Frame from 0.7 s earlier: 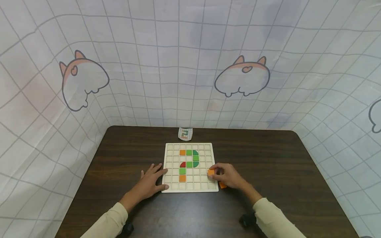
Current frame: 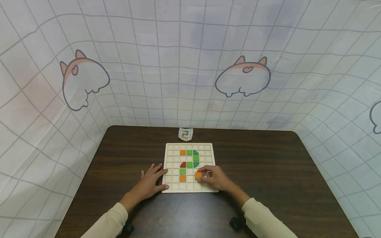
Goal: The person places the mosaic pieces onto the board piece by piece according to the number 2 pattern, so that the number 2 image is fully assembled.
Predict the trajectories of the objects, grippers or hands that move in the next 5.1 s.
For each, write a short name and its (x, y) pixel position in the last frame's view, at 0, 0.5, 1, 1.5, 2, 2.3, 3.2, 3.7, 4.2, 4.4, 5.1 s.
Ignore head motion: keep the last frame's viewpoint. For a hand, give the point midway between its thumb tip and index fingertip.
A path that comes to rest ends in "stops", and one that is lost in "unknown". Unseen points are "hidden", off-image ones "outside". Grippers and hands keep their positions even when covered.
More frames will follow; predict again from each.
orange square mosaic tile: (198, 175) (192, 176) stops
orange square mosaic tile: (224, 184) (224, 184) (224, 184) (224, 184) (224, 184) (224, 184) (223, 185) (223, 181) (224, 176) (223, 174) (212, 173)
right hand: (197, 174) (191, 175) (189, 176) (190, 176) (203, 173) (215, 175) (220, 183) (220, 180) (220, 175) (219, 173) (210, 172)

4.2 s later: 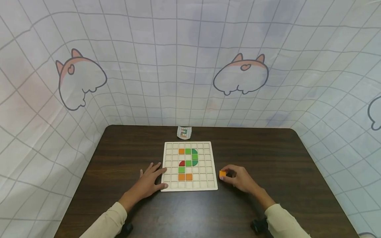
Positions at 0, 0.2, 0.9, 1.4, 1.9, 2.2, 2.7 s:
orange square mosaic tile: (223, 174) (221, 172) (211, 171) (202, 173) (197, 175) stops
right hand: (219, 173) (218, 171) (209, 170) (201, 172) (195, 174) stops

